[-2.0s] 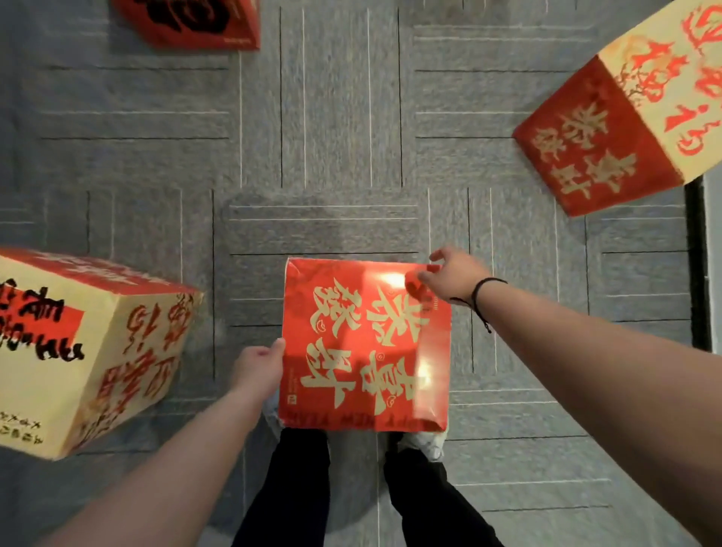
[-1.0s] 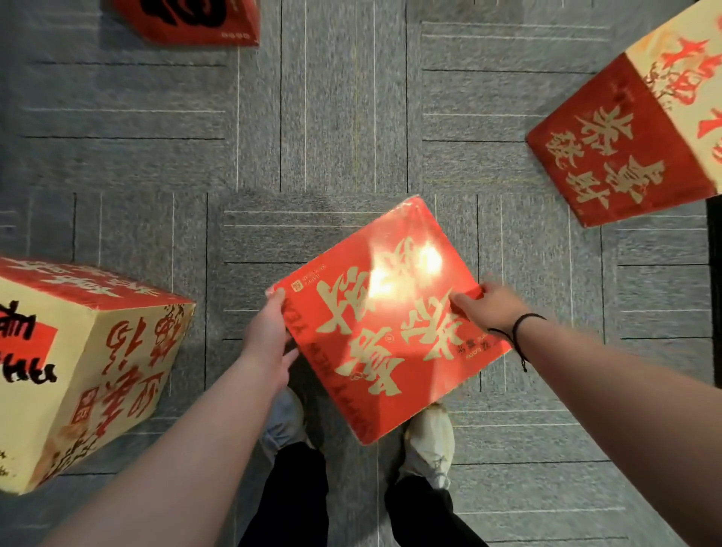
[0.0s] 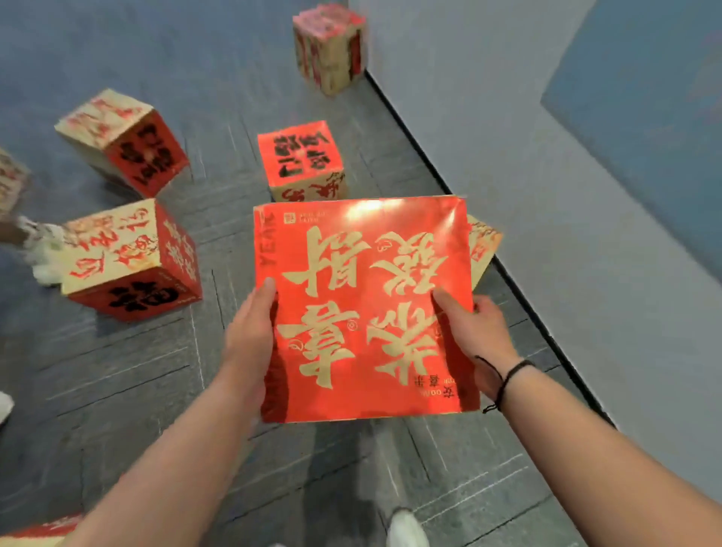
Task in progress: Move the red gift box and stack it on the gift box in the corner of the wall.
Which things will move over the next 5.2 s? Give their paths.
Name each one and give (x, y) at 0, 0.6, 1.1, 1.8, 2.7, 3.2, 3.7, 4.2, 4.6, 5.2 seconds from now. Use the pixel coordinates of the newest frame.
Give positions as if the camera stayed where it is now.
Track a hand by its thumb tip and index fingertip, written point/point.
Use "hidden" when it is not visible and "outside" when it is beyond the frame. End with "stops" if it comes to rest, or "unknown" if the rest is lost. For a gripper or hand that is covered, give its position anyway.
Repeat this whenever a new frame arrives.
red gift box with gold characters: (364, 308) outside hidden hidden hidden hidden hidden hidden hidden hidden

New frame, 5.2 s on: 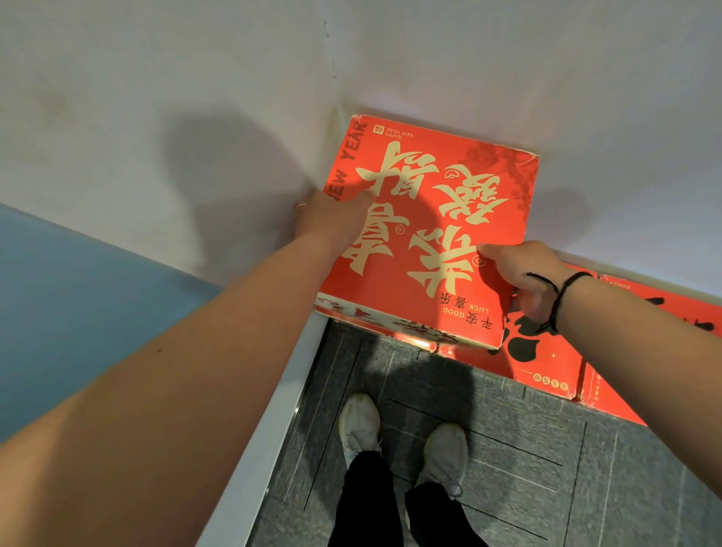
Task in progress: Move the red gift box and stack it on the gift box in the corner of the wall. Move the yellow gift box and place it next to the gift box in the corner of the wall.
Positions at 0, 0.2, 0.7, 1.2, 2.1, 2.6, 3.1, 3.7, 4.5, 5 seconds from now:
red gift box with gold characters: (425, 228) (422, 234) (417, 235) (407, 235) (399, 234) (399, 230) (396, 229) (460, 206) (460, 206) hidden
left hand: (375, 184)/(361, 206) (370, 186)/(360, 208) (363, 192)/(358, 213) (357, 202)/(348, 220) (348, 240)/(317, 212) (358, 247)/(313, 211) (354, 245)/(314, 211) (599, 175)/(587, 183) unknown
right hand: (480, 243)/(484, 254) (478, 246)/(478, 255) (467, 251)/(469, 263) (458, 252)/(461, 261) (450, 250)/(454, 263) (449, 249)/(454, 266) (453, 250)/(490, 249) (634, 257)/(632, 259) unknown

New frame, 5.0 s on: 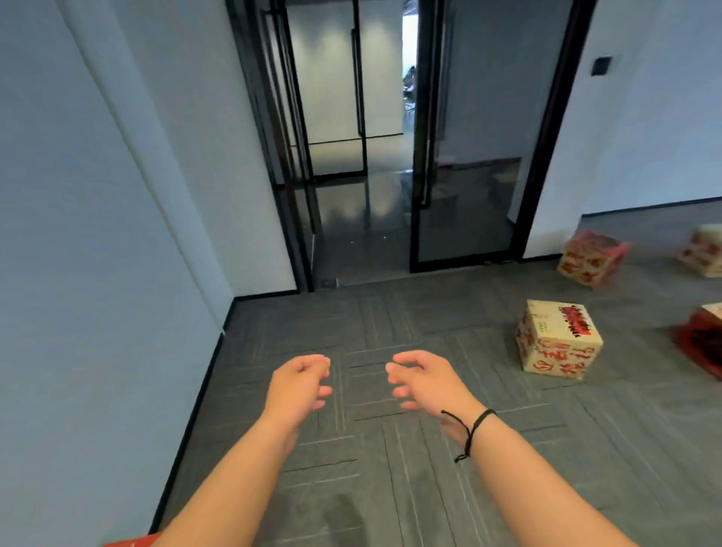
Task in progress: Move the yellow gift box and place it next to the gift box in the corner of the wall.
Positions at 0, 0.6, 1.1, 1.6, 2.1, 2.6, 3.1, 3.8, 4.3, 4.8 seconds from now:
yellow gift box with black calligraphy and blossoms: (558, 338) (558, 338) (558, 338) (558, 338) (558, 338) (558, 338) (562, 342) (556, 336) (560, 284) (536, 217)
left hand: (324, 360)/(328, 360) (600, 314)/(601, 317) (603, 245)/(606, 247) (607, 227)/(604, 231) (604, 226)/(601, 229) (584, 244)/(579, 247) (554, 289)/(551, 291) (548, 287)/(539, 292) (543, 244)/(538, 258) (524, 185)/(520, 204)
right hand: (388, 366)/(390, 362) (685, 347)/(682, 352) (674, 262)/(675, 266) (665, 242)/(666, 248) (663, 244)/(665, 252) (635, 265)/(639, 275) (608, 323)/(610, 330) (597, 309)/(599, 316) (595, 235)/(602, 244) (571, 162)/(575, 164)

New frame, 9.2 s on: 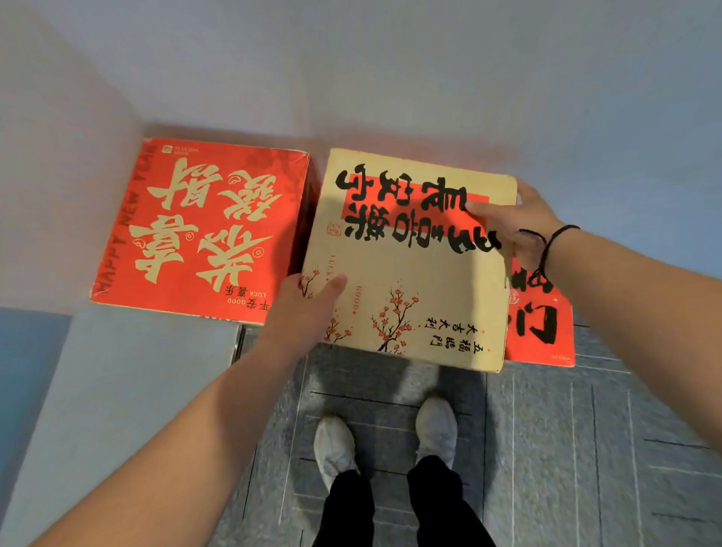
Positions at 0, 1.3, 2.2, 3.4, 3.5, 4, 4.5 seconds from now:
yellow gift box with black calligraphy and blossoms: (412, 257) (381, 249) (376, 251) (386, 245) (387, 245) (428, 256) (428, 256)
left hand: (339, 272)/(319, 274) (320, 256)/(302, 241) (316, 259)/(293, 236) (303, 277)/(288, 241) (310, 273)/(289, 241) (347, 278)/(329, 233) outside/(707, 85)
right hand: (461, 205)/(491, 186) (457, 212)/(473, 238) (461, 214)/(471, 238) (460, 216)/(481, 233) (459, 218)/(482, 233) (435, 256)/(452, 215) outside

